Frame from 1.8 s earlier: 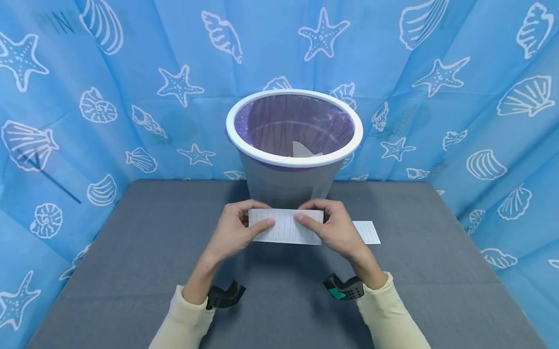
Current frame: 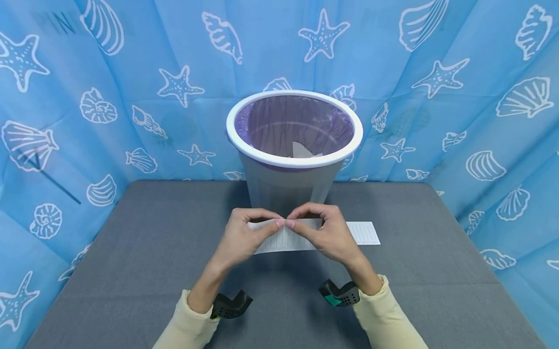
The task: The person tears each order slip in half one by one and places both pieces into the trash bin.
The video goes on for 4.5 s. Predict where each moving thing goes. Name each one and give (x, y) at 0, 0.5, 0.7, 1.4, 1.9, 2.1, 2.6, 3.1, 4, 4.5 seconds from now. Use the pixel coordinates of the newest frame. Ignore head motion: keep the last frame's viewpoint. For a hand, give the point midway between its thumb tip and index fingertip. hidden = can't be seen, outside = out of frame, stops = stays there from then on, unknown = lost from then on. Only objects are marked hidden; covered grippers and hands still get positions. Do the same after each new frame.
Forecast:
white lined order slip: (285, 238) (282, 242) (282, 242) (277, 237) (269, 233) (266, 231) (256, 229) (238, 221) (194, 132) (243, 89)
left hand: (290, 223) (289, 223) (288, 222) (284, 217) (279, 213) (276, 211) (267, 207) (249, 197) (212, 103) (263, 65)
right hand: (293, 223) (291, 226) (291, 225) (295, 222) (299, 222) (301, 222) (304, 221) (323, 209) (377, 119) (343, 80)

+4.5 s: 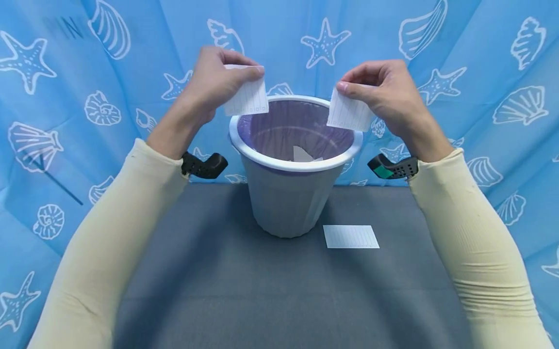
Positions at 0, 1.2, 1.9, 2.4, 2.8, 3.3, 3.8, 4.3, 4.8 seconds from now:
left hand: (267, 71) (300, 79) (257, 113) (239, 165) (248, 193) (259, 205) (288, 223) (304, 239) (312, 251)
right hand: (344, 87) (322, 89) (361, 117) (364, 168) (359, 201) (360, 208) (369, 209) (365, 225) (360, 237)

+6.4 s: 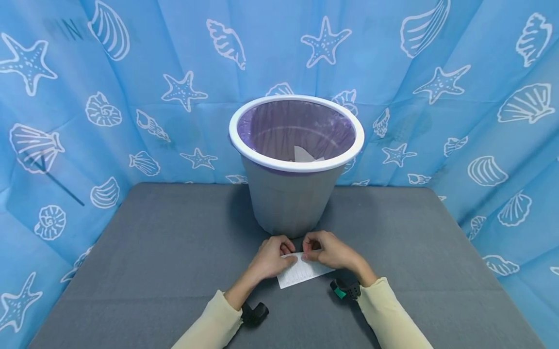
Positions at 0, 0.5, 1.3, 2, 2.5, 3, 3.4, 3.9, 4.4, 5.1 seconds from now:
white lined order slip: (303, 269) (295, 251) (293, 232) (288, 237) (288, 243) (287, 244) (286, 243) (283, 241) (277, 239) (265, 233)
left hand: (300, 255) (296, 240) (289, 219) (291, 223) (291, 226) (290, 224) (290, 223) (289, 222) (287, 220) (278, 213)
right hand: (309, 256) (306, 240) (308, 219) (301, 224) (298, 228) (295, 229) (296, 227) (296, 226) (299, 225) (300, 230)

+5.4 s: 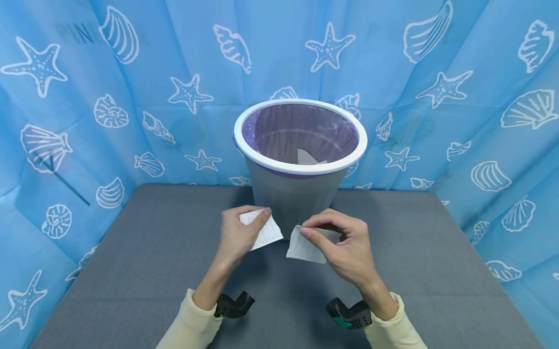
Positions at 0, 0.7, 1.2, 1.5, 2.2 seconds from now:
white lined order slip: (266, 231) (229, 193) (229, 119) (252, 92) (277, 90)
left hand: (276, 212) (241, 167) (247, 93) (269, 69) (293, 68)
right hand: (308, 231) (356, 186) (386, 116) (377, 88) (328, 75)

